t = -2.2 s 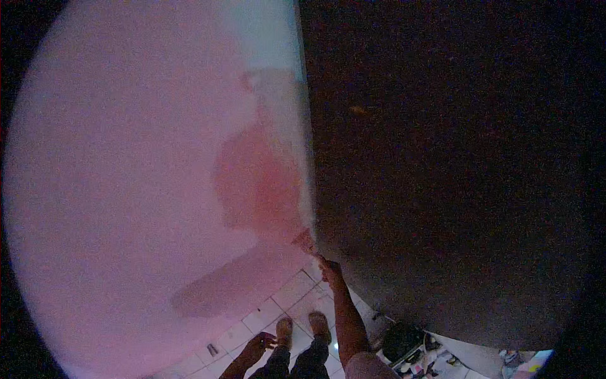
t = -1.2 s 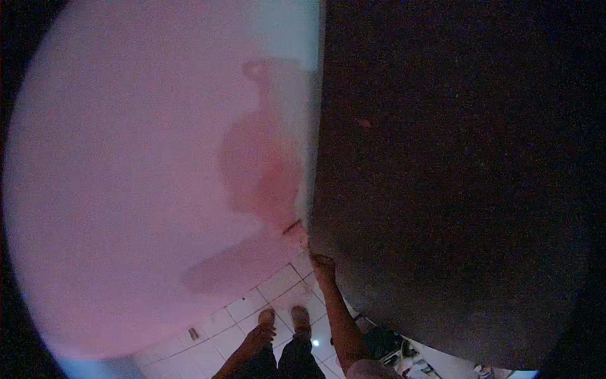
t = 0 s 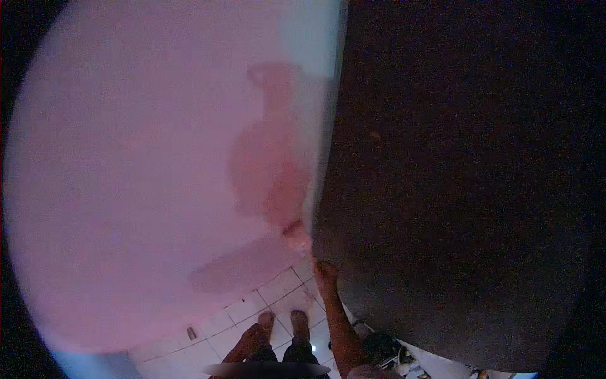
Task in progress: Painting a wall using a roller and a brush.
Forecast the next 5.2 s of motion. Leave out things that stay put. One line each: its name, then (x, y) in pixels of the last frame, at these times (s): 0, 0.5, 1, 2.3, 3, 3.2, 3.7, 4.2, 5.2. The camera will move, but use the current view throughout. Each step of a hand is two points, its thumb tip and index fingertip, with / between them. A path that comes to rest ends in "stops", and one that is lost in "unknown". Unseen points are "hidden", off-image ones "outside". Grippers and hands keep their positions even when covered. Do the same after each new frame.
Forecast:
paintbrush with pink paint: (300, 242) (325, 288) (288, 309) outside hidden hidden hidden hidden hidden
left hand: (267, 332)/(270, 327) (278, 328)/(283, 328) (265, 330)/(270, 330) outside unknown
right hand: (318, 260)/(316, 263) (333, 292)/(338, 284) (298, 315)/(293, 307) outside unknown

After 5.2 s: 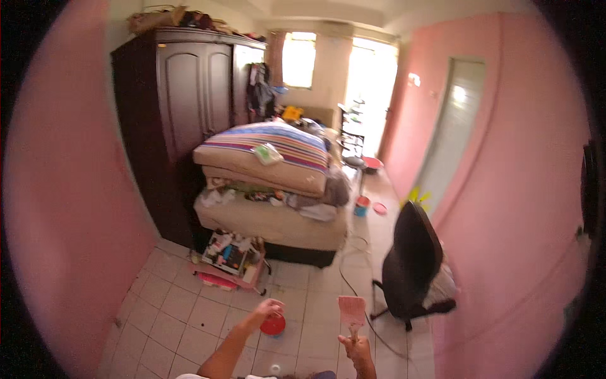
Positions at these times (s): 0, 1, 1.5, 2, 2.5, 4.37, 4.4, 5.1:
paintbrush with pink paint: (353, 320) (396, 205) (389, 186) (405, 154) (423, 146) (408, 153) (408, 153) (413, 153)
left hand: (279, 305)/(283, 305) (369, 203)/(370, 207) (371, 181)/(373, 186) (382, 173)/(384, 178) (384, 167)/(385, 170) (379, 148)/(379, 150) (380, 147)/(380, 150) (394, 147)/(394, 149)
right hand: (341, 337)/(349, 346) (389, 215)/(392, 222) (383, 191)/(382, 199) (396, 159)/(395, 163) (423, 153)/(418, 157) (411, 155)/(412, 157) (412, 154)/(412, 156) (417, 154)/(418, 156)

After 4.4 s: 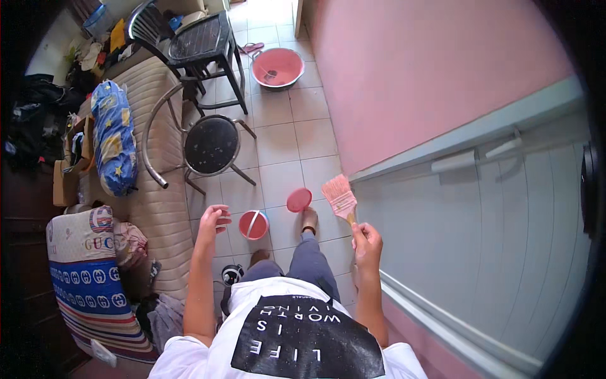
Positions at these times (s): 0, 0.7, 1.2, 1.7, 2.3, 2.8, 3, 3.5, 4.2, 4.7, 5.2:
paintbrush with pink paint: (343, 203) (371, 150) (352, 103) (374, 98) (348, 68) (322, 53) (303, 51) (285, 83) (281, 86) (286, 82) (286, 61)
left hand: (220, 212)/(226, 210) (285, 165)/(289, 166) (281, 103)/(284, 108) (281, 68)/(283, 76) (269, 64)/(271, 69) (275, 59)/(277, 62) (267, 64)/(269, 66) (268, 78)/(269, 80) (272, 79)/(273, 81) (275, 79)/(276, 81) (265, 77)/(266, 77)
right hand: (356, 224)/(354, 236) (386, 164)/(388, 176) (367, 113)/(370, 124) (382, 106)/(382, 114) (359, 70)/(363, 79) (332, 53)/(335, 58) (311, 50)/(313, 53) (289, 82)/(289, 83) (283, 85)/(283, 87) (287, 77)/(290, 78) (295, 53)/(294, 59)

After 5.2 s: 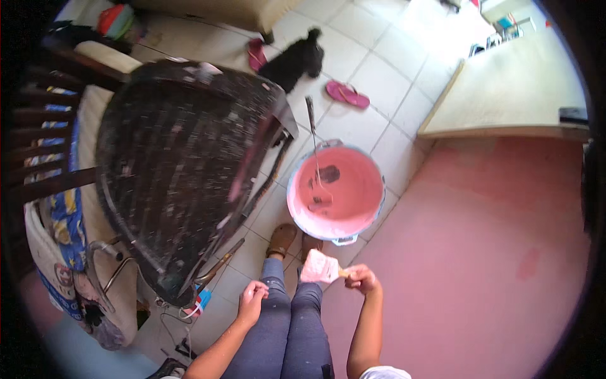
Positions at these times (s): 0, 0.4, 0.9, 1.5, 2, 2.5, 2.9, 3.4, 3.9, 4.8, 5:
paintbrush with pink paint: (328, 270) (270, 357) outside outside outside outside outside outside outside outside outside
left hand: (264, 289)/(266, 289) (186, 352)/(216, 341) outside outside outside outside outside outside outside outside outside
right hand: (350, 274)/(341, 275) (290, 354)/(284, 351) outside outside outside outside outside outside outside outside outside

